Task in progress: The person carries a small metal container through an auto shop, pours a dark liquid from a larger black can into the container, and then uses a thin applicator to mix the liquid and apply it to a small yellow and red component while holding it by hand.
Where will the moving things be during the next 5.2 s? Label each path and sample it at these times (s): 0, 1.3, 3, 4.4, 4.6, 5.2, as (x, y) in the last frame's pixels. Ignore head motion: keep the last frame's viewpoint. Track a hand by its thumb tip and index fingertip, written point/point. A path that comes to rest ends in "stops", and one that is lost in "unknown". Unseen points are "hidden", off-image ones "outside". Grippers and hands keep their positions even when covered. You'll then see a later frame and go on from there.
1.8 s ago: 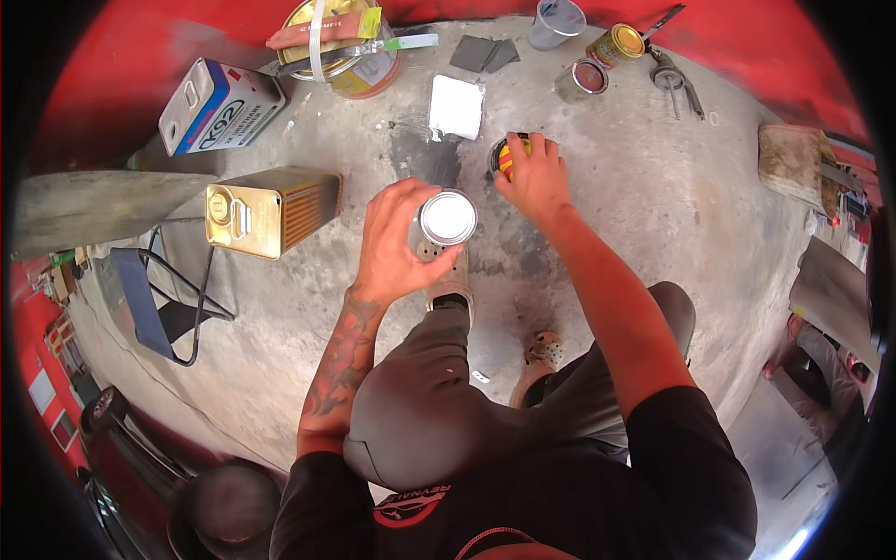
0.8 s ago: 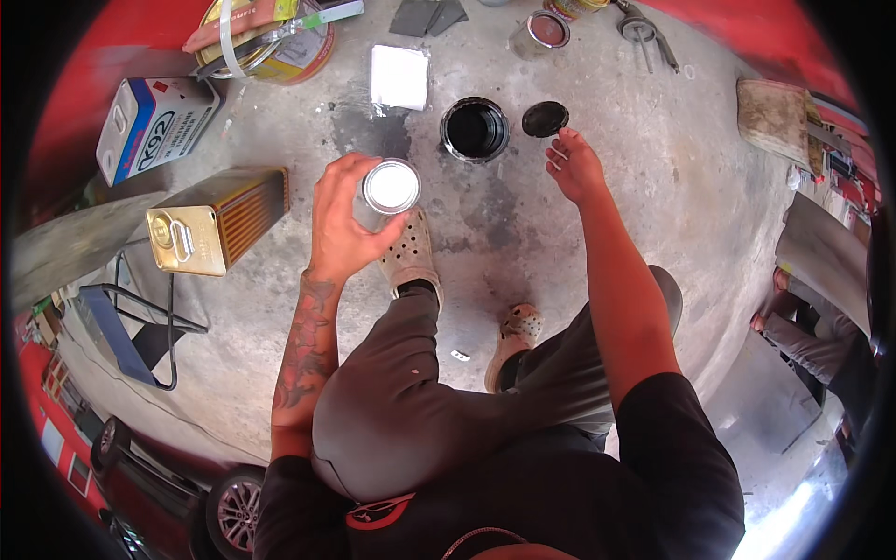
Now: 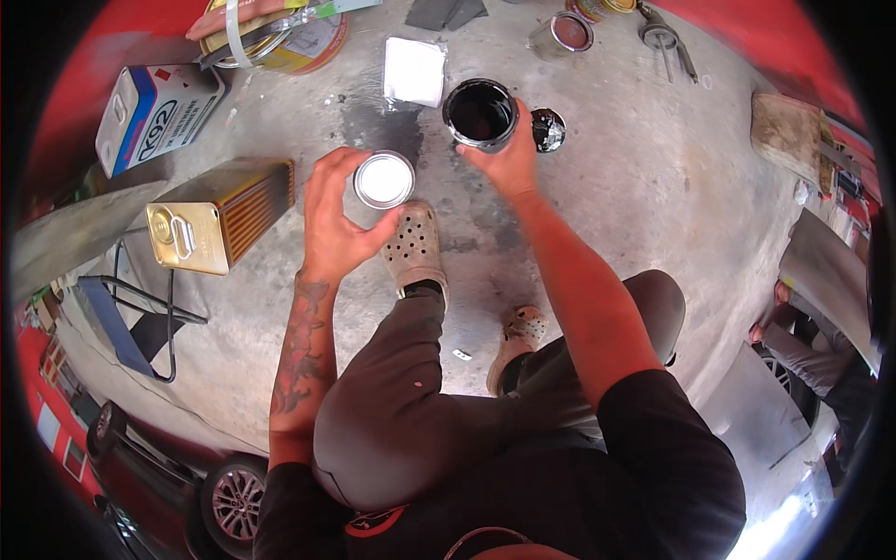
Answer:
small silver metal can: (382, 181) (526, 157) (584, 170) (614, 143) stops
left hand: (388, 201)/(368, 151) (517, 206)/(504, 53) (555, 221)/(564, 17) (582, 202)/outside (581, 203)/outside (582, 201)/outside

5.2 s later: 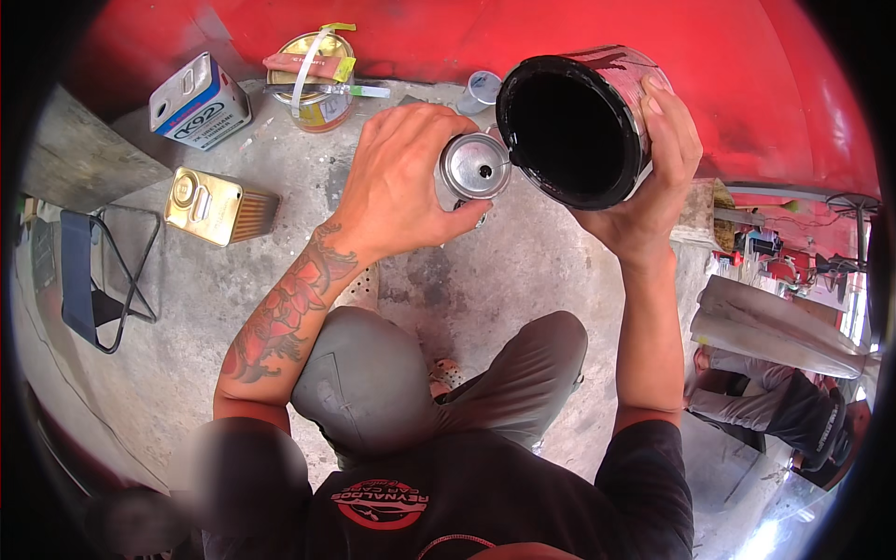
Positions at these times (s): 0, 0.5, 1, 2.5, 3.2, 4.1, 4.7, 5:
small silver metal can: (473, 168) (475, 169) (476, 168) (480, 165) (458, 162) (356, 166) (351, 161) (351, 160)
large can of black paint: (575, 129) (578, 129) (577, 128) (581, 119) (541, 117) (415, 209) (391, 225) (391, 225)
yellow and red paint can lid with black underside: (473, 216) (473, 216) (473, 216) (473, 216) (473, 216) (473, 216) (473, 216) (449, 222)
left hand: (468, 192)/(473, 124) (470, 193)/(471, 125) (471, 194)/(472, 126) (474, 192)/(478, 122) (448, 187)/(456, 121) (361, 188)/(350, 139) (356, 182)/(341, 133) (359, 180)/(343, 132)
right hand: (551, 151)/(650, 94) (553, 149)/(648, 98) (553, 152)/(650, 95) (555, 144)/(645, 90) (514, 162)/(587, 100) (395, 245)/(432, 206) (487, 220)/(499, 193) (465, 233)/(475, 205)

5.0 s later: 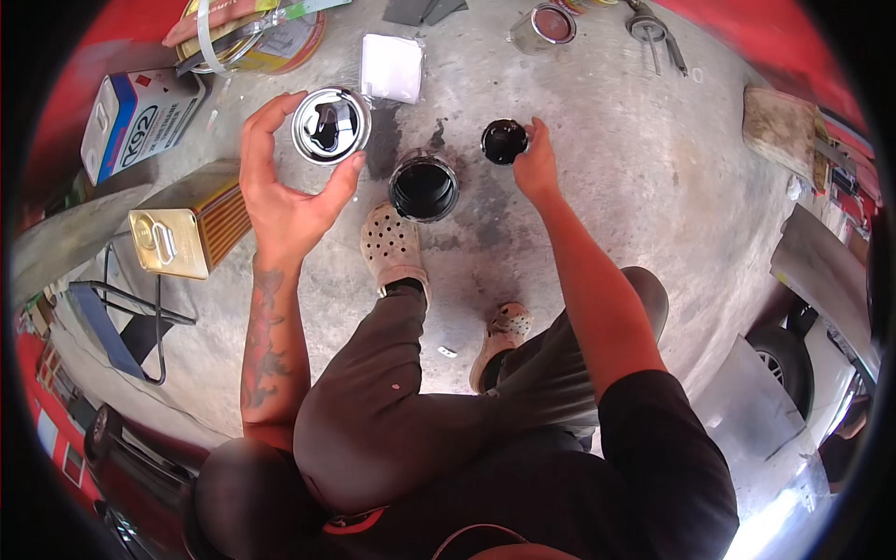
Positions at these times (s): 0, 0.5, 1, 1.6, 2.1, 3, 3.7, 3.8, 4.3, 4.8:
small silver metal can: (330, 126) (338, 118) (329, 120) (320, 119) (324, 116) (297, 126) (246, 160) (243, 163) (266, 160) (270, 155)
large can of black paint: (423, 188) (423, 188) (423, 188) (423, 188) (423, 188) (464, 131) (481, 113) (483, 110) (496, 97) (496, 97)
yellow and red paint can lid with black underside: (504, 141) (493, 156) (484, 163) (424, 181) (423, 186) (474, 130) (493, 110) (496, 107) (510, 93) (510, 93)
left hand: (353, 148)/(302, 92) (359, 142)/(308, 92) (354, 139)/(300, 95) (347, 136)/(291, 93) (348, 135)/(295, 90) (322, 141)/(270, 101) (276, 182)/(216, 142) (274, 181)/(213, 142) (293, 181)/(237, 137) (297, 173)/(237, 133)
right hand: (525, 150)/(534, 113) (513, 156)/(525, 128) (503, 158)/(509, 136) (429, 213)/(415, 199) (418, 222)/(417, 182) (480, 158)/(476, 88) (373, 18)/(381, 18) (373, 19)/(381, 17) (370, 41)/(371, 31) (411, 200)/(402, 197)

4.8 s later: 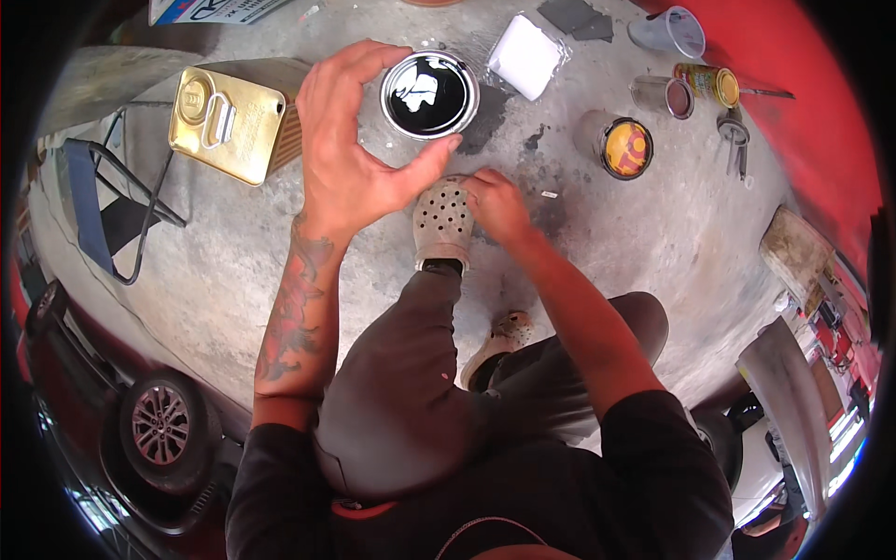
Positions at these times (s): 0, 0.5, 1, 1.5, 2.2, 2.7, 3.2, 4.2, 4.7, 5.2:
small silver metal can: (428, 95) (453, 108) (451, 121) (353, 117) (244, 121) (240, 127) (240, 127) (341, 116) (757, 366) (760, 365)
thin mixing stick: (459, 179) (475, 193) (482, 198) (554, 168) (542, 174) (465, 205) hidden hidden (773, 387) (759, 375)
left hand: (439, 128)/(408, 50) (462, 143)/(438, 65) (457, 153)/(438, 77) (370, 146)/(328, 84) (271, 135)/(198, 113) (457, 202)/(456, 201) (260, 157)/(200, 139) (364, 153)/(314, 73) (717, 371)/(802, 353) (727, 368)/(794, 346)
right hand: (472, 189)/(465, 183) (483, 198)/(478, 187) (492, 198)/(485, 185) (557, 178)/(558, 167) (540, 187)/(541, 171) (471, 211)/(484, 190) (577, 250)/(574, 239) (706, 289)/(710, 282) (786, 391)/(789, 375) (781, 372)/(785, 360)

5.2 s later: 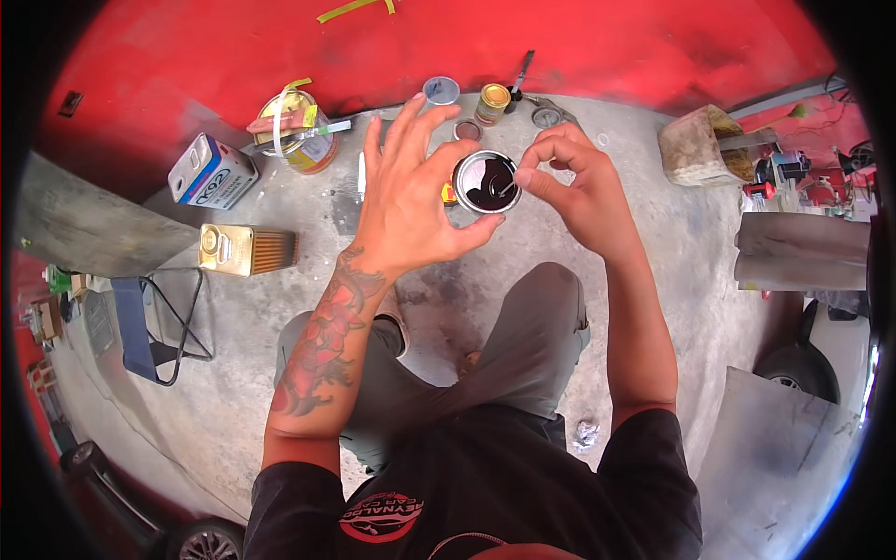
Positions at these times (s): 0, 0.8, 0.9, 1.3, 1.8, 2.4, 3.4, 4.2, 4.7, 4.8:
small silver metal can: (486, 182) (490, 182) (491, 183) (488, 184) (493, 186) (492, 186) (489, 187) (492, 191) (494, 193) (501, 192)
thin mixing stick: (505, 189) (496, 194) (510, 174) (492, 173) (510, 172) (507, 165) (495, 201) (510, 188) (500, 206) (512, 181)
right hand: (517, 169)/(521, 163) (510, 174)/(516, 160) (517, 165)/(523, 153) (504, 166)/(511, 153) (511, 167)/(517, 155) (509, 164)/(516, 154) (508, 184)/(512, 172) (513, 179)/(518, 167) (511, 188)/(514, 177) (513, 178)/(516, 167)

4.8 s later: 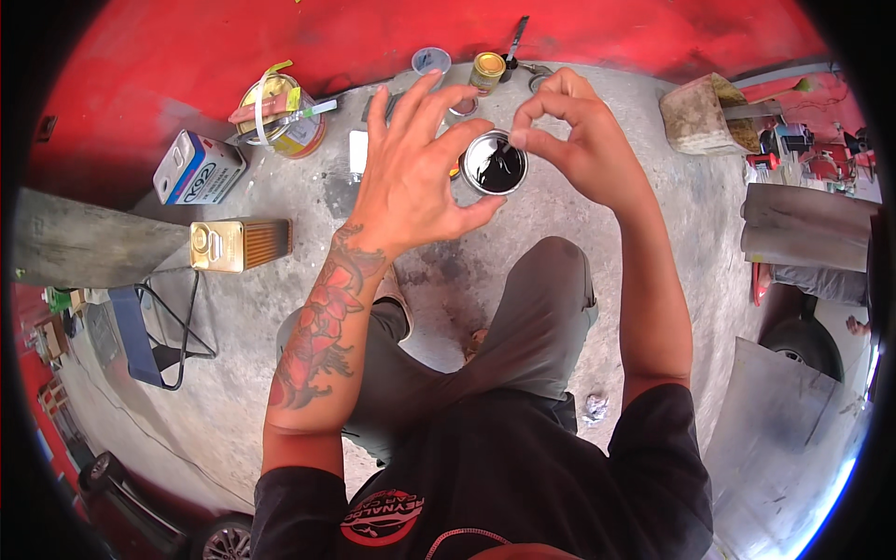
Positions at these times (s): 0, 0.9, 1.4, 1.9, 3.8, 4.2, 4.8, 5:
thin mixing stick: (505, 150) (502, 145) (512, 171) (513, 146) (499, 183) (518, 150) (522, 161) (507, 159)
right hand: (507, 146)/(510, 133) (507, 138)/(510, 125) (517, 152)/(522, 141) (526, 144)/(530, 135) (513, 159)/(517, 144) (519, 149)/(524, 135) (528, 159)/(534, 146) (522, 159)/(525, 146)

